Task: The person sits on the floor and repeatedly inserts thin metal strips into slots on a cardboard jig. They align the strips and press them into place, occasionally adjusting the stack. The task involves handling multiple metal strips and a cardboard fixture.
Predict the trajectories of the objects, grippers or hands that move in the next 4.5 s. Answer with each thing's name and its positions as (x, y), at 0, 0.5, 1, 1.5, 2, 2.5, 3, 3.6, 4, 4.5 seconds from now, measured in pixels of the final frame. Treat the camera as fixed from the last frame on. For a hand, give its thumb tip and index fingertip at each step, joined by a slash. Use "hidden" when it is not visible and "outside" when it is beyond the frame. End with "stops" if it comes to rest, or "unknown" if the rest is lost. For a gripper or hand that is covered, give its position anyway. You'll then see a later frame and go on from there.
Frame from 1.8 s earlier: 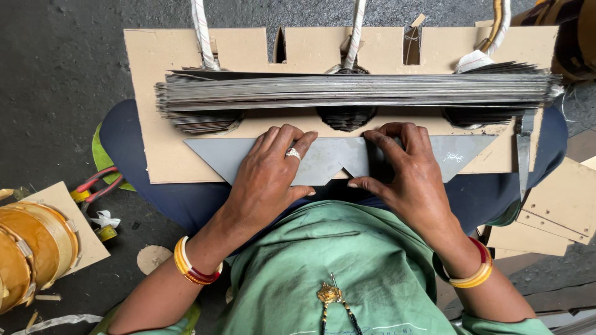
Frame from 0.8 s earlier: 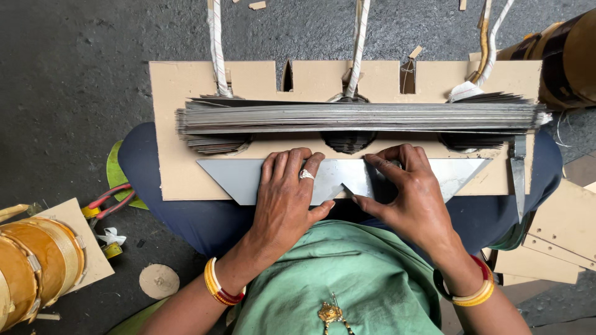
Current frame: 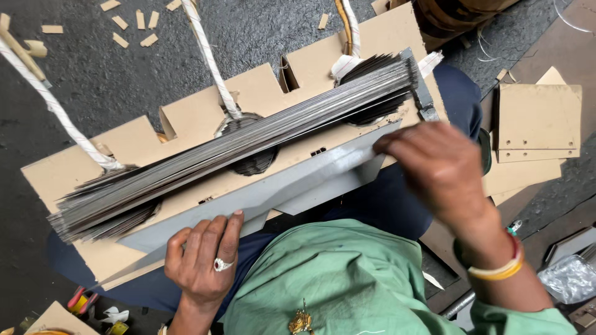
grey notched metal strip: (261, 200) (272, 154) (267, 154) (259, 152) (251, 150) (252, 149) (251, 152) (251, 151) hidden hidden
left hand: (240, 218)/(239, 214) (251, 165)/(249, 157) (246, 167)/(242, 160) (220, 161)/(219, 164) (180, 177)/(173, 183) (170, 179)/(172, 191) (169, 182)/(172, 190) (173, 191)/(179, 192) (270, 221)/(236, 183) (264, 221)/(234, 192)
right hand: (396, 149)/(379, 146) (449, 77)/(432, 81) (453, 74)/(441, 70) (444, 83)/(434, 77) (391, 100)/(384, 92) (370, 102)/(372, 96) (364, 106)/(373, 105) (365, 112)/(354, 107) (296, 207)/(288, 159) (293, 206)/(293, 164)

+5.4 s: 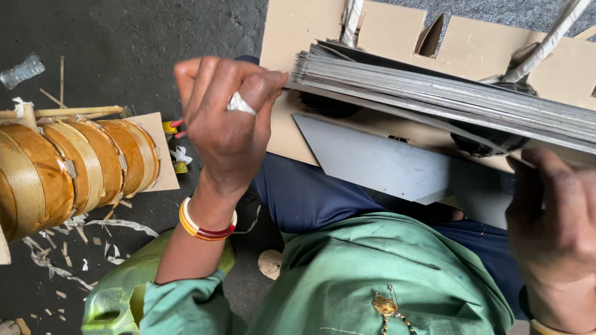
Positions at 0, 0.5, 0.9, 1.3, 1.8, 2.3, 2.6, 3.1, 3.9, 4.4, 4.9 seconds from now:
grey notched metal strip: (480, 140) (501, 145) (515, 137) (499, 138) (500, 133) (503, 133) (504, 133) hidden hidden hidden hidden
grey notched metal strip: (452, 174) (452, 174) (452, 174) (452, 174) (452, 174) (452, 174) (452, 174) (456, 176) (481, 188) (537, 165) (504, 156)
left hand: (282, 76)/(280, 76) (277, 73)/(277, 75) (286, 85)/(282, 81) (424, 116)/(432, 116) (440, 112)/(435, 123) (447, 122)/(446, 133) (450, 118)/(438, 136) (436, 204)/(451, 152) (459, 185)/(477, 179) (519, 157)/(563, 160) (512, 156)/(554, 158)
right hand: (531, 177)/(532, 164) (537, 163)/(536, 151) (568, 162)/(587, 157) (586, 155)/(594, 165) (592, 154)/(591, 156) (594, 153)/(595, 156) outside/(592, 155) (463, 219)/(507, 171) outside outside outside

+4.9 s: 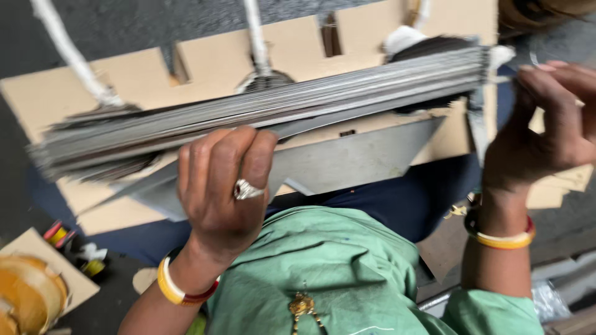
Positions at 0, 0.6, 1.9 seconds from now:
grey notched metal strip: (293, 128) (305, 169) (275, 125)
left hand: (256, 140)/(268, 132) (286, 211)/(284, 199) (252, 134)/(245, 136)
right hand: (513, 88)/(520, 76) (505, 80)/(507, 94) (510, 95)/(497, 76)

